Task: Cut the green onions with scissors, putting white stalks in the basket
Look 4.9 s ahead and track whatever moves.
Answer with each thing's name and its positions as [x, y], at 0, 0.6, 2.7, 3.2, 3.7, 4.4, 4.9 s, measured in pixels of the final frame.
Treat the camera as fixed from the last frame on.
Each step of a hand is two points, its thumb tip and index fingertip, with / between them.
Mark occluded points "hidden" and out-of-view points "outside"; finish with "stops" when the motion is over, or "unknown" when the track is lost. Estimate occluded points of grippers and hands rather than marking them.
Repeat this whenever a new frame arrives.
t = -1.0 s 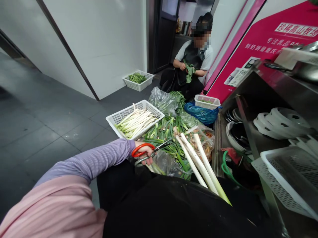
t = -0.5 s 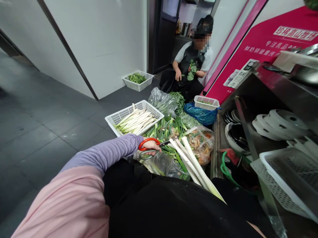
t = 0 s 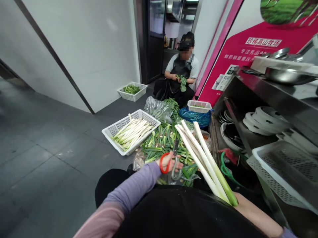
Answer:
red-handled scissors: [173, 159] [180, 156] [169, 159] [179, 153] [177, 158] [180, 151] [177, 156]
bunch of long green onions: [206, 164] [195, 163] [224, 142] [217, 136] [223, 136] stops
left hand: [177, 149]/[180, 156] [196, 145]/[193, 142] [175, 167]/[175, 155] [183, 157]/[183, 152] [180, 161]/[183, 158] [184, 152]/[184, 152] [182, 161]/[183, 158]
right hand: [213, 204]/[206, 197] [191, 144]/[197, 130] [238, 139]/[242, 140] [226, 133]/[229, 131] [230, 133]/[234, 132] [230, 135]/[230, 133] [236, 136]/[236, 134]

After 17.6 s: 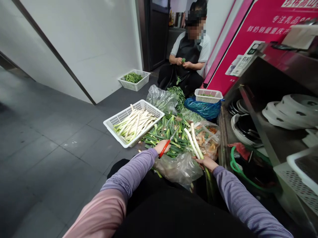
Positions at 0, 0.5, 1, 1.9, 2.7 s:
red-handled scissors: [167, 144] [166, 144] [168, 145] [183, 158] [179, 158]
pair of green onions: [200, 156] [209, 149] [221, 141] [233, 127] [240, 135]
left hand: [170, 146]/[172, 146] [166, 149]/[168, 147] [171, 152]/[174, 144] [185, 168]/[190, 155] [183, 162]/[185, 155]

